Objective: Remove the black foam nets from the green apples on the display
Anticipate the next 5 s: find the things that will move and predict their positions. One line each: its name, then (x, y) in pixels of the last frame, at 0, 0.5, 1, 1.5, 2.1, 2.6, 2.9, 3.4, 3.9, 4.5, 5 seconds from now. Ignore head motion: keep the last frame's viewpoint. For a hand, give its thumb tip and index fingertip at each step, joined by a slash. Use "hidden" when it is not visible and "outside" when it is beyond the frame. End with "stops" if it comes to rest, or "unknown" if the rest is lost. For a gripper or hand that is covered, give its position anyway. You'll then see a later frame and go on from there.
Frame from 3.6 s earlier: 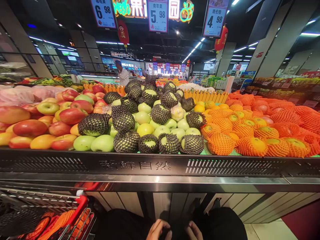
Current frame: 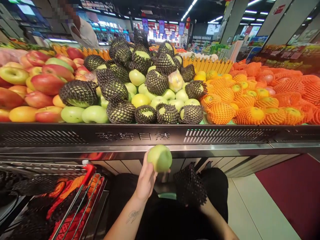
green apple: (160, 158) (167, 167) (164, 168) (164, 170) (171, 166) (172, 169) (173, 171) (179, 185) (177, 178) (176, 175) (176, 171)
black foam net: hidden hidden hidden (170, 216) (171, 224) (181, 201) (186, 194) (190, 190) (183, 182) (177, 176) (176, 171)
left hand: (150, 160)/(157, 150) (170, 180)/(161, 156) (154, 163)/(173, 165) (154, 166)/(172, 165) (168, 166)/(171, 158) unknown

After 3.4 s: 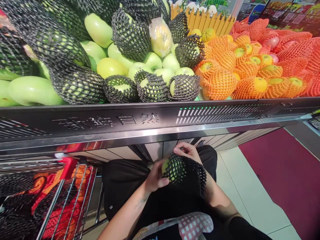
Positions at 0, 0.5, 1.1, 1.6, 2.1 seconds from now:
green apple: (172, 169) (170, 160) (169, 157) (169, 154) (169, 153)
black foam net: (184, 173) (177, 164) (170, 158) (169, 154) (170, 154)
left hand: (169, 179)/(176, 164) (163, 154)/(168, 147) (158, 149)/(162, 152) (176, 165)/(162, 140) (176, 166)/(155, 143)
right hand: (172, 151)/(175, 152) (176, 145)/(169, 151) (180, 146)/(168, 149) (178, 148)/(172, 147) (174, 165)/(171, 153)

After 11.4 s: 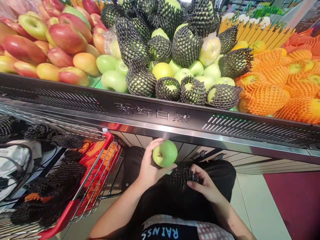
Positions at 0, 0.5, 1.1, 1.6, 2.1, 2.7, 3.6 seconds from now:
green apple: (165, 153) (173, 153) (181, 155) (185, 159) (189, 164) (189, 164) (189, 174)
black foam net: (183, 179) (187, 183) (172, 192) (183, 180) (186, 174) (189, 168) (187, 168)
left hand: (176, 166)/(163, 142) (177, 161)/(167, 142) (176, 156)/(180, 146) (180, 165)/(182, 152) (185, 175)/(188, 161) (183, 168)/(183, 159) (181, 173)/(186, 166)
right hand: (187, 182)/(193, 179) (188, 180)/(184, 163) (165, 182)/(163, 177) (185, 157)/(190, 160) unknown

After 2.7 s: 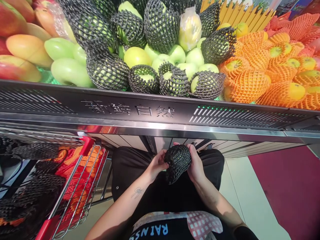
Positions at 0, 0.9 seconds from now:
green apple: (178, 160) (178, 170)
left hand: (171, 165)/(172, 154) (169, 171)/(175, 162)
right hand: (189, 144)/(186, 150) (182, 150)/(182, 149)

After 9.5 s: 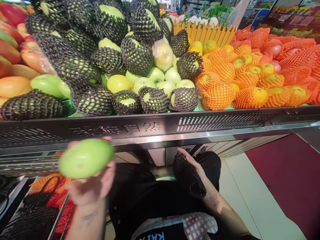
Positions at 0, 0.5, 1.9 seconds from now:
green apple: (86, 158) (157, 171) (168, 168)
black foam net: (189, 175) (186, 206) (174, 189)
left hand: (89, 179)/(95, 138) (165, 185)/(154, 157) (162, 161)/(174, 163)
right hand: (185, 157)/(179, 149) (177, 188)/(175, 174) (168, 163)/(172, 165)

